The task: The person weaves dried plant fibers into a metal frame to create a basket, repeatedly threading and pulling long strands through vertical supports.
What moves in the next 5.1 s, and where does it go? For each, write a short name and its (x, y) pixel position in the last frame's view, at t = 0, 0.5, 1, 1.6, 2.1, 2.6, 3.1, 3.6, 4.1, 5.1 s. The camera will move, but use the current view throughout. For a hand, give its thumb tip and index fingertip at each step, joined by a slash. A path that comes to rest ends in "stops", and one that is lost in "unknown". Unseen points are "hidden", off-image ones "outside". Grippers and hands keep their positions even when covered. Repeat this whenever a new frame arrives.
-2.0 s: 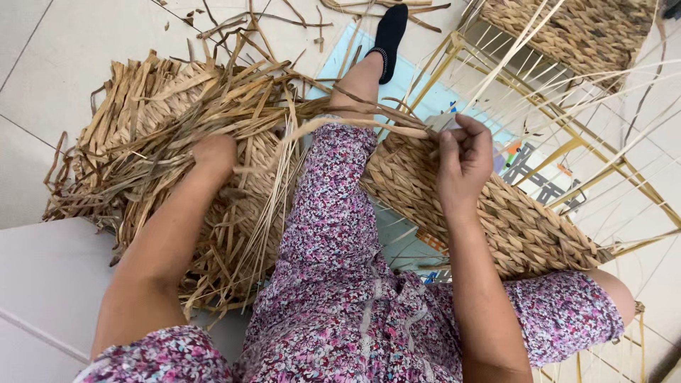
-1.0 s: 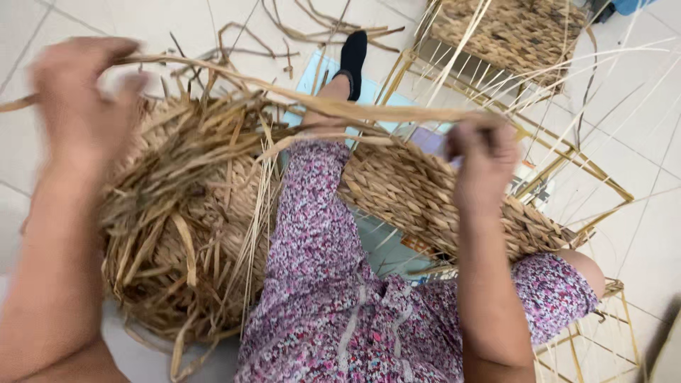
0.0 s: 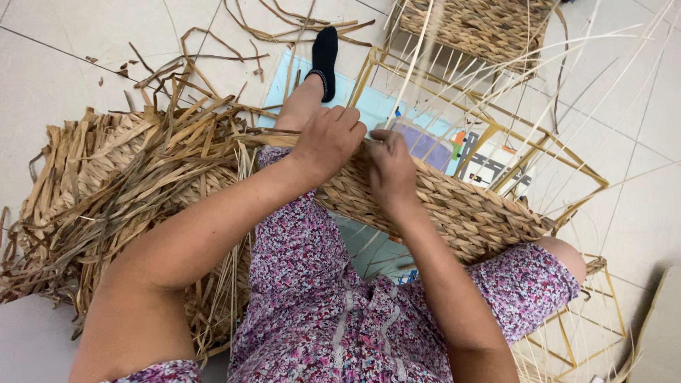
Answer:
partly woven basket on gold metal frame: (452, 186) (452, 186) (452, 186) (452, 186) (452, 186) (452, 186) (452, 186) (452, 186) (452, 186) (419, 165)
long tan dried fiber strand: (271, 137) (266, 157) (313, 105) (335, 38) (338, 74) (265, 110) (269, 85) (294, 93) stops
thin pale reed stick: hidden hidden hidden hidden hidden hidden (220, 193) (178, 214) (164, 223) (486, 48)
left hand: (355, 141)/(354, 136) (347, 139)/(346, 134) (306, 87)/(282, 84) (339, 126)/(337, 123) (332, 98)/(334, 97) (119, 97)/(121, 116) (223, 215)/(222, 218) (180, 216)/(177, 221) (145, 237)/(153, 242) (313, 148)/(308, 131)
right hand: (374, 156)/(368, 147) (368, 130)/(371, 131) (342, 131)/(348, 126) (356, 119)/(363, 115) (340, 129)/(341, 125) (338, 126)/(343, 111) (341, 134)/(345, 121) (328, 140)/(330, 129) (293, 164)/(289, 154) (509, 37)/(507, 38)

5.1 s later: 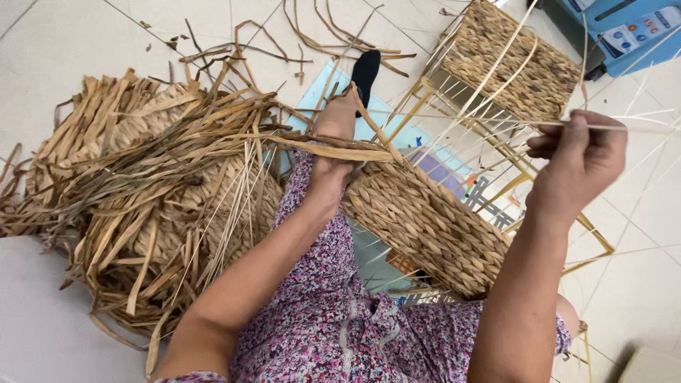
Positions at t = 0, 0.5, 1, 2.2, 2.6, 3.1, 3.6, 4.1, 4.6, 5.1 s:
partly woven basket on gold metal frame: (452, 207) (453, 197) (455, 201) (465, 204) (487, 214) (491, 220) (486, 218) (501, 219) (509, 229) (533, 241)
long tan dried fiber strand: (367, 117) (367, 117) (367, 117) (340, 78) (420, 248) (404, 258) (422, 259) (417, 265) (406, 230) (399, 243)
wide flat dried fiber strand: (319, 150) (319, 150) (319, 150) (319, 150) (327, 143) (373, 109) (426, 103) (449, 150) (476, 166) (469, 175)
thin pale reed stick: (553, 123) (589, 52) hidden hidden hidden hidden hidden hidden hidden hidden
left hand: (352, 163)/(351, 145) (352, 148)/(361, 136) (365, 154)/(369, 146) (366, 158)/(367, 153) (376, 154)/(375, 146) (384, 131)/(384, 126) (392, 136)/(399, 140) (395, 155)/(402, 147) (402, 156)/(406, 151) (407, 154)/(407, 151)
right hand: (578, 121)/(577, 121) (636, 33)/(628, 18) outside/(512, 5) (372, 126)/(370, 117) (402, 187)/(394, 167) (398, 190)/(384, 167) (418, 145)/(418, 143) (411, 216)/(408, 182) (408, 255)/(401, 251) (400, 190)/(403, 179)

